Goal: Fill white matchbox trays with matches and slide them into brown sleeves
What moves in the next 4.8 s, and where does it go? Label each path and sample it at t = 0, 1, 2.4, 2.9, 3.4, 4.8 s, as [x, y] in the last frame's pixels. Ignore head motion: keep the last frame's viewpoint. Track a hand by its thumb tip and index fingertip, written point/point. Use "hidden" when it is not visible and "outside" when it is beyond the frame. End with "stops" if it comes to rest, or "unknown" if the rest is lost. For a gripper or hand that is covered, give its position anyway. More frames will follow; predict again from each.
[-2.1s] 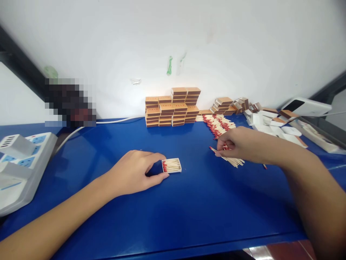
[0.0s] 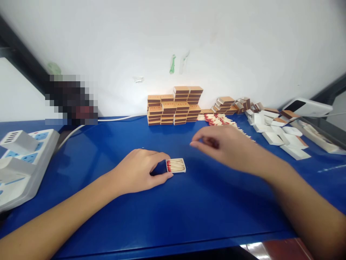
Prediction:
small bunch of red-tipped matches: hidden [210, 149] [197, 151] hidden hidden hidden
right hand: [195, 145]/[197, 148] [209, 150]/[213, 150] [199, 149]/[202, 152] [191, 154]/[190, 155] unknown

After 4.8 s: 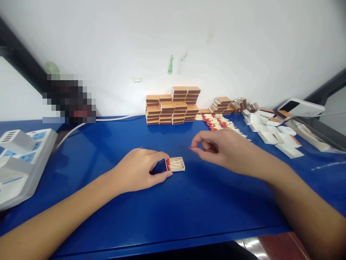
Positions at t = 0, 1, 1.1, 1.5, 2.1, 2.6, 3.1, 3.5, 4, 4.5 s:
white tray full of matches: [175, 164] [175, 165] [174, 166] [173, 163] [168, 154] [159, 144] [163, 147] [162, 145] [162, 142] [160, 139]
brown matchbox sleeve: [223, 99] [223, 99] [223, 99] [223, 99] [222, 99] [182, 143] [178, 145] [177, 142] [178, 139] [179, 137]
small bunch of red-tipped matches: [194, 149] [175, 161] [174, 162] hidden hidden hidden hidden hidden hidden hidden
left hand: [170, 172]/[170, 161] [169, 173]/[169, 163] [169, 173]/[170, 163] [168, 172]/[169, 161] [163, 163]/[163, 153] [156, 151]/[154, 145] [158, 154]/[159, 146] [158, 151]/[159, 141] [159, 149]/[158, 138] [158, 145]/[156, 133]
right hand: [197, 151]/[197, 154] [180, 162]/[175, 168] [179, 164]/[174, 171] [195, 137]/[189, 139] [217, 99]/[226, 97] [183, 152]/[183, 141] [183, 152]/[181, 145] [182, 149]/[178, 140] [181, 147]/[179, 138] [181, 147]/[181, 137]

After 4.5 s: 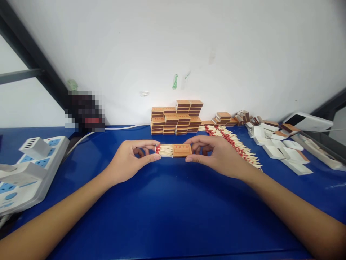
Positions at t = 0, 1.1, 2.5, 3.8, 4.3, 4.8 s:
white tray full of matches: [164, 150] [165, 146] [171, 152] [171, 157] [170, 165] hidden
brown matchbox sleeve: [182, 150] [184, 144] [186, 149] [187, 156] [180, 165] [174, 180]
left hand: [162, 157]/[161, 145] [162, 153]/[158, 140] [170, 162]/[164, 147] [171, 166]/[165, 150] [178, 178]/[171, 158] [181, 205]/[175, 169]
right hand: [184, 160]/[184, 149] [189, 145]/[184, 139] [191, 142]/[183, 140] [192, 148]/[179, 148] [185, 158]/[171, 157] [177, 172]/[161, 169]

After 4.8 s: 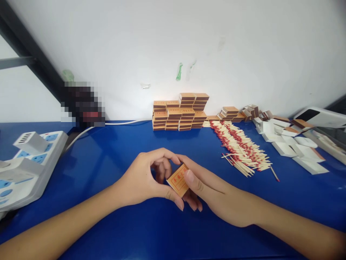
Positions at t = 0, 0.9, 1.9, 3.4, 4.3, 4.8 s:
brown matchbox sleeve: [180, 181] [147, 113] [147, 121] hidden hidden hidden
white matchbox tray: hidden hidden hidden [211, 145] [168, 162] [175, 171]
white matchbox tray with red mark: hidden hidden hidden hidden [270, 126] [186, 154]
left hand: [186, 206]/[179, 167] [157, 115]/[153, 109] [158, 128]/[151, 118] [169, 168]/[173, 160] [170, 172]/[164, 169] [170, 177]/[175, 169]
right hand: [183, 170]/[164, 167] [196, 141]/[188, 133] [193, 144]/[189, 148] [207, 158]/[209, 160] [261, 136]/[272, 136] [192, 159]/[192, 158]

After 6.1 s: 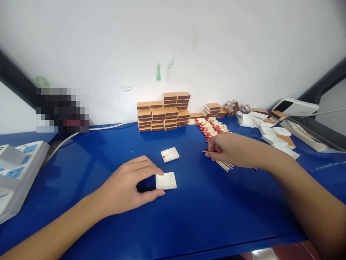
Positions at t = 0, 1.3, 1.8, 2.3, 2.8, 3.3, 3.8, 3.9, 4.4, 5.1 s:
small bunch of red-tipped matches: [208, 152] [169, 181] [167, 181] [167, 181] [167, 181] hidden hidden hidden hidden hidden
small bunch of red-tipped matches: hidden hidden hidden [219, 160] [209, 167] [172, 180] [171, 178] [171, 179] hidden hidden
left hand: [163, 189]/[167, 176] [165, 186]/[169, 158] [163, 186]/[165, 163] [162, 185]/[166, 163] [163, 186]/[166, 163] [168, 187]/[171, 161] [167, 186]/[171, 161] [166, 187]/[171, 161] [163, 184]/[166, 163] [161, 185]/[166, 164]
right hand: [207, 154]/[217, 157] [173, 171]/[178, 172] [191, 152]/[199, 154] [219, 164]/[226, 164] [213, 166]/[220, 168] [177, 176]/[179, 180] [181, 177]/[186, 180] [179, 178]/[185, 182] [205, 145]/[215, 148] [215, 145]/[217, 147]

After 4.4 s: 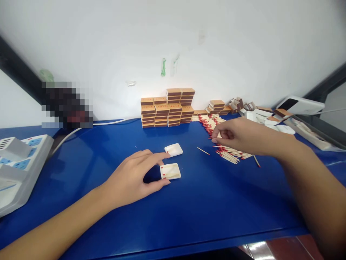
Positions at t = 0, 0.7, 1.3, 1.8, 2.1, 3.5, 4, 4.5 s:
red-tipped match: [203, 151] [203, 151] [201, 152] [202, 154] [172, 168] hidden hidden hidden
right hand: [209, 141]/[219, 144] [219, 142]/[221, 143] [203, 152]/[207, 155] [199, 154]/[206, 156] [176, 166]/[178, 169] [227, 157]/[235, 159] [229, 160]/[231, 160] [225, 160]/[233, 162]

